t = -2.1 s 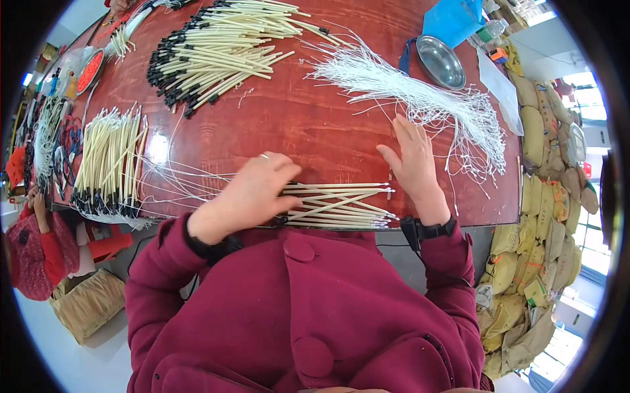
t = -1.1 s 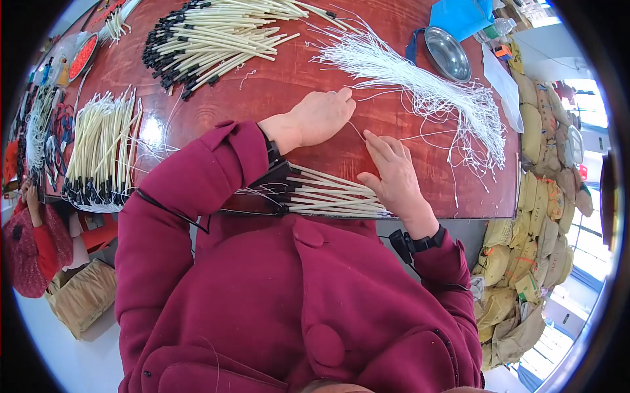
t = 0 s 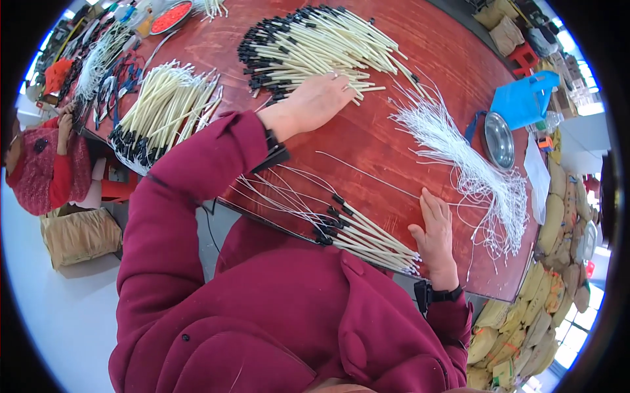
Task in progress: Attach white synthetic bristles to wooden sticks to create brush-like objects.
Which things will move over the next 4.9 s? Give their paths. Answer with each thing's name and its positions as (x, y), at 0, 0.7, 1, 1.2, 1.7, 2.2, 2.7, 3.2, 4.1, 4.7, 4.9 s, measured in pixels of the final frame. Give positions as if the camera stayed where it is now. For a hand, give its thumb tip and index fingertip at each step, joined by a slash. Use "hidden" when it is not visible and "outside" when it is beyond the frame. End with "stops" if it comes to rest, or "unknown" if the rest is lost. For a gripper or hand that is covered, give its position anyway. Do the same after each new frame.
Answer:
white synthetic string: (379, 180) (378, 178) (378, 177) (375, 176) (374, 175) (398, 186) (407, 194) (286, 136) (301, 172) stops
black-tipped wooden stick: (320, 96) (283, 122) (253, 143) (256, 143) (261, 145) (338, 156) (363, 168) (370, 192) (373, 225) stops
white synthetic string: hidden hidden hidden hidden hidden hidden hidden hidden (441, 161) (385, 180) (382, 180)
left hand: (339, 105)/(342, 96) (315, 135)/(325, 130) (286, 152)/(294, 144) (289, 150)/(297, 143) (294, 151)/(302, 144) (364, 175)/(369, 173) (331, 151)/(325, 136) (234, 100)/(231, 100) (419, 166)/(418, 157) (309, 168)/(315, 162) (306, 166)/(310, 160)
right hand: (405, 226)/(424, 197) (405, 224)/(423, 196) (404, 223)/(423, 196) (402, 223)/(423, 195) (400, 224)/(423, 196) (384, 233)/(415, 191) (397, 205)/(413, 175) (413, 209)/(414, 209) (424, 224)/(429, 210) (418, 208)/(432, 182) (411, 215)/(426, 187)

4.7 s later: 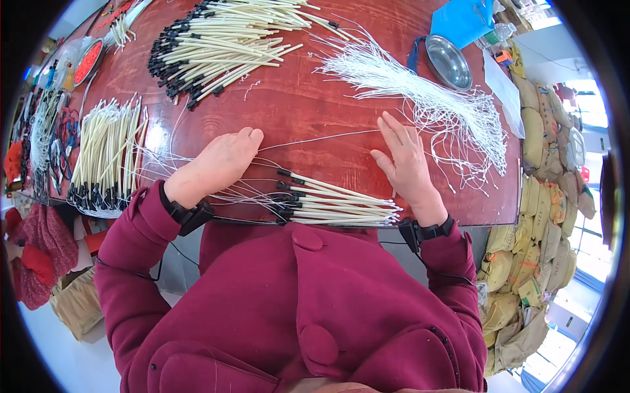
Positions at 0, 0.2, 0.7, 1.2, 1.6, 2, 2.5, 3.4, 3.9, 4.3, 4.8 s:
white synthetic string: (330, 137) (327, 137) (322, 135) (329, 135) (321, 133) (319, 133) (319, 128) (334, 131) (346, 133) (354, 133) (341, 127)
black-tipped wooden stick: hidden hidden hidden (239, 71) (202, 124) (189, 161) (193, 160) (193, 154) (269, 131) (287, 131) (289, 130)
left hand: (249, 151)/(253, 144) (246, 150)/(247, 144) (248, 117)/(243, 110) (261, 65)/(264, 60) (230, 113)/(234, 107) (213, 152)/(212, 147) (219, 150)/(219, 146) (217, 143)/(219, 138) (304, 135)/(309, 128) (278, 133)/(267, 119) (256, 126)/(255, 124)
right hand: (377, 154)/(383, 122) (373, 163)/(378, 129) (376, 167)/(382, 133) (376, 164)/(383, 132) (372, 161)/(382, 130) (365, 164)/(382, 131) (365, 165)/(382, 130) unknown

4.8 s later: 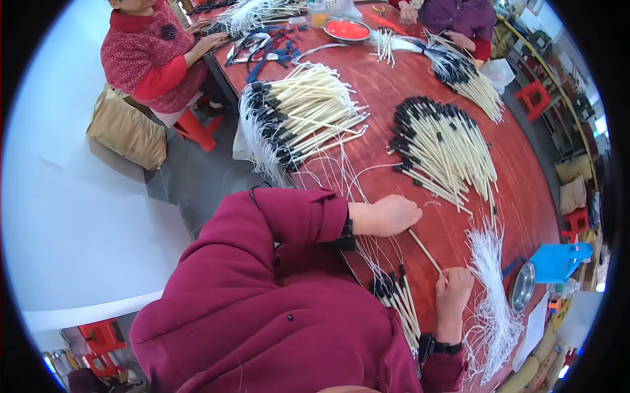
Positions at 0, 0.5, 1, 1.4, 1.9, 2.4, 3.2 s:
white synthetic string: (442, 274) (394, 197) (382, 226) (382, 226) hidden hidden hidden
black-tipped wooden stick: (423, 249) (427, 290) (416, 299) stops
white synthetic string: hidden hidden (447, 316) (453, 327) (428, 280) (425, 268) (430, 268)
left hand: (406, 222)/(406, 220) (347, 115)/(359, 96) (386, 180)/(389, 166) (441, 318)/(446, 311) (409, 235)/(409, 233) (408, 231)/(408, 229) (413, 217)/(415, 213)
right hand: (443, 276)/(445, 275) (444, 319)/(446, 319) (435, 334)/(440, 333) (459, 333)/(467, 327) (443, 309)/(460, 295) (410, 319)/(438, 298) (429, 314)/(451, 300)

